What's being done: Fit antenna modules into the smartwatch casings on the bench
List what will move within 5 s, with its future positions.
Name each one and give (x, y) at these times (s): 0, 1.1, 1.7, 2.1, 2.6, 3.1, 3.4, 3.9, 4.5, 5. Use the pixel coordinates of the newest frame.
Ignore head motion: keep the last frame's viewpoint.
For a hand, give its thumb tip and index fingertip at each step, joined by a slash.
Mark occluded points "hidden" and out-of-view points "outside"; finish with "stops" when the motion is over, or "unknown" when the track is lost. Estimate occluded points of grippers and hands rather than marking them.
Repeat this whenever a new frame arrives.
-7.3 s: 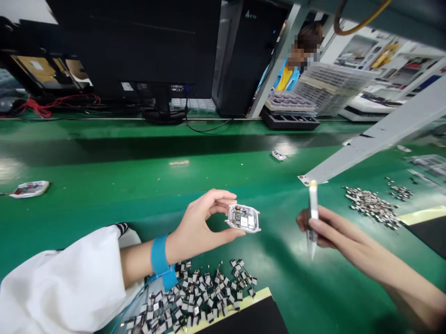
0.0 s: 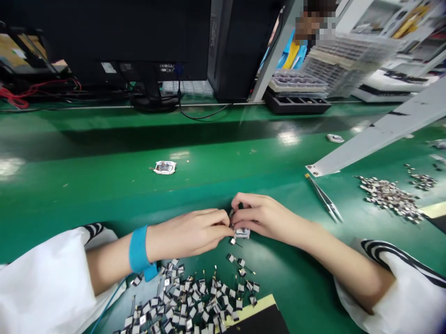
white smartwatch casing: (241, 230) (239, 219) (242, 220) (241, 221) (240, 221) (235, 222) (234, 222) (234, 222) (232, 225) (229, 226)
black plastic pry tool: hidden hidden hidden hidden (266, 212) (258, 218) (257, 222) (256, 226) (250, 223) (257, 215)
small square antenna module: hidden hidden (231, 218) (230, 217) hidden hidden hidden hidden hidden (229, 233)
left hand: (223, 236)/(235, 235) (227, 227)/(230, 230) (229, 224)/(231, 232) (231, 224)/(232, 233) (231, 229)/(231, 231) (226, 227)/(228, 233) (226, 226)/(225, 234) (227, 226)/(226, 231) (229, 228)/(228, 231) (219, 230)/(238, 195)
right hand: (235, 225)/(232, 227) (233, 234)/(229, 207) (233, 233)/(229, 209) (233, 233)/(230, 210) (259, 212)/(244, 209) (248, 223)/(247, 214) (245, 225)/(248, 223) (243, 224)/(248, 225) (238, 221)/(244, 228) (249, 212)/(251, 218)

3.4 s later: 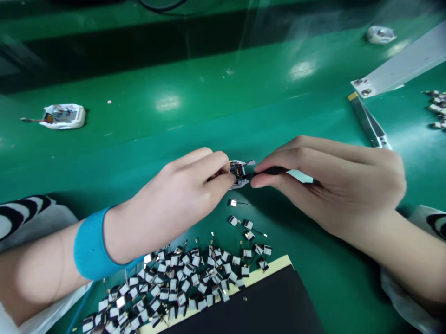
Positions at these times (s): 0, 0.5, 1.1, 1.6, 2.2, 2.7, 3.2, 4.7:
white smartwatch casing: (238, 174) (238, 173) (236, 174) (232, 183) (225, 192) (224, 182) (227, 183) (223, 180)
black plastic pry tool: (275, 171) (273, 177) (264, 172) (276, 158) hidden hidden (248, 179) hidden
left hand: (223, 181)/(223, 191) (224, 181)/(224, 188) (228, 183)/(226, 187) (213, 187)/(244, 125) (226, 207)/(254, 140) (229, 203)/(243, 120) (230, 201)/(241, 128) (231, 199)/(228, 140)
right hand: (255, 177)/(259, 173) (251, 176)/(258, 177) (243, 172)/(251, 181) (261, 156)/(263, 166) (241, 190)/(238, 188) (238, 171)/(241, 178) (244, 171)/(227, 174) (221, 168)/(222, 169)

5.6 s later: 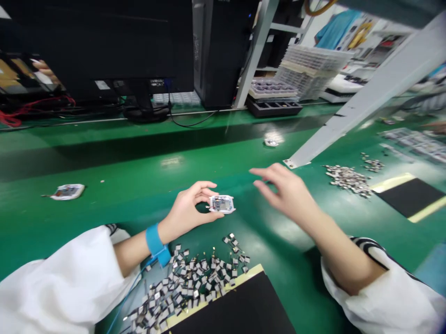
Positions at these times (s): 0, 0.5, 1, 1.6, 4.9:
white smartwatch casing: (222, 204) (223, 203) (232, 218) (236, 219) (236, 221)
metal tweezers with white tips: (293, 183) (293, 182) (306, 219) (282, 232) hidden
left hand: (221, 216)/(214, 189) (224, 214)/(219, 187) (238, 243)/(230, 200) (236, 253)/(235, 223) (244, 258)/(237, 228)
right hand: (258, 182)/(252, 173) (290, 179)/(293, 184) (268, 238)/(275, 225) (298, 238)/(269, 230) unknown

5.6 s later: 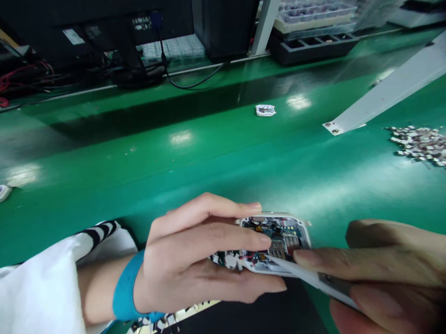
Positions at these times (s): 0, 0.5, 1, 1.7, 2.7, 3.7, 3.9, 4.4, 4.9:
white smartwatch casing: (274, 243) (206, 147) (185, 133) (159, 151) stops
white smartwatch casing: (265, 110) (265, 110) (265, 110) (236, 181) (223, 193) (240, 193) (240, 195) (245, 197) (247, 197)
metal tweezers with white tips: hidden (380, 141) (340, 168) stops
left hand: (275, 274)/(262, 239) (206, 163)/(204, 156) (195, 157)/(202, 148) (231, 207)/(236, 204) (230, 217)/(235, 218) (239, 209)/(233, 215) (247, 213)/(229, 216) (242, 212)/(232, 214) (236, 207)/(231, 209)

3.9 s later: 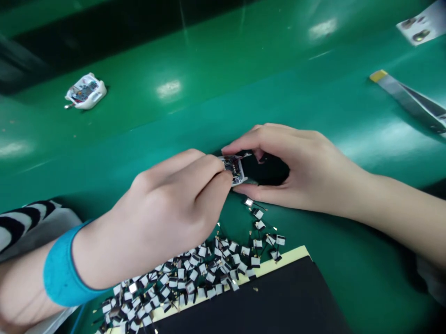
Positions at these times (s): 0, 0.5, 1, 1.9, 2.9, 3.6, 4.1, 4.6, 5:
black plastic pry tool: hidden hidden hidden (296, 139) (266, 178) (259, 161) (255, 167) (252, 172) (250, 176)
left hand: (249, 197)/(220, 197) (240, 193)/(225, 192) (230, 185)/(223, 185) (232, 188)/(224, 185) (225, 185)/(218, 190) (230, 190)/(226, 185) (220, 188)/(246, 100) (229, 208)/(242, 103) (230, 208)/(248, 108)
right hand: (240, 184)/(227, 157) (240, 182)/(228, 161) (241, 181)/(230, 164) (274, 155)/(259, 136) (247, 179)/(261, 189) (251, 171)/(280, 179) (240, 180)/(240, 180) (248, 173)/(248, 180) (237, 170)/(235, 177)

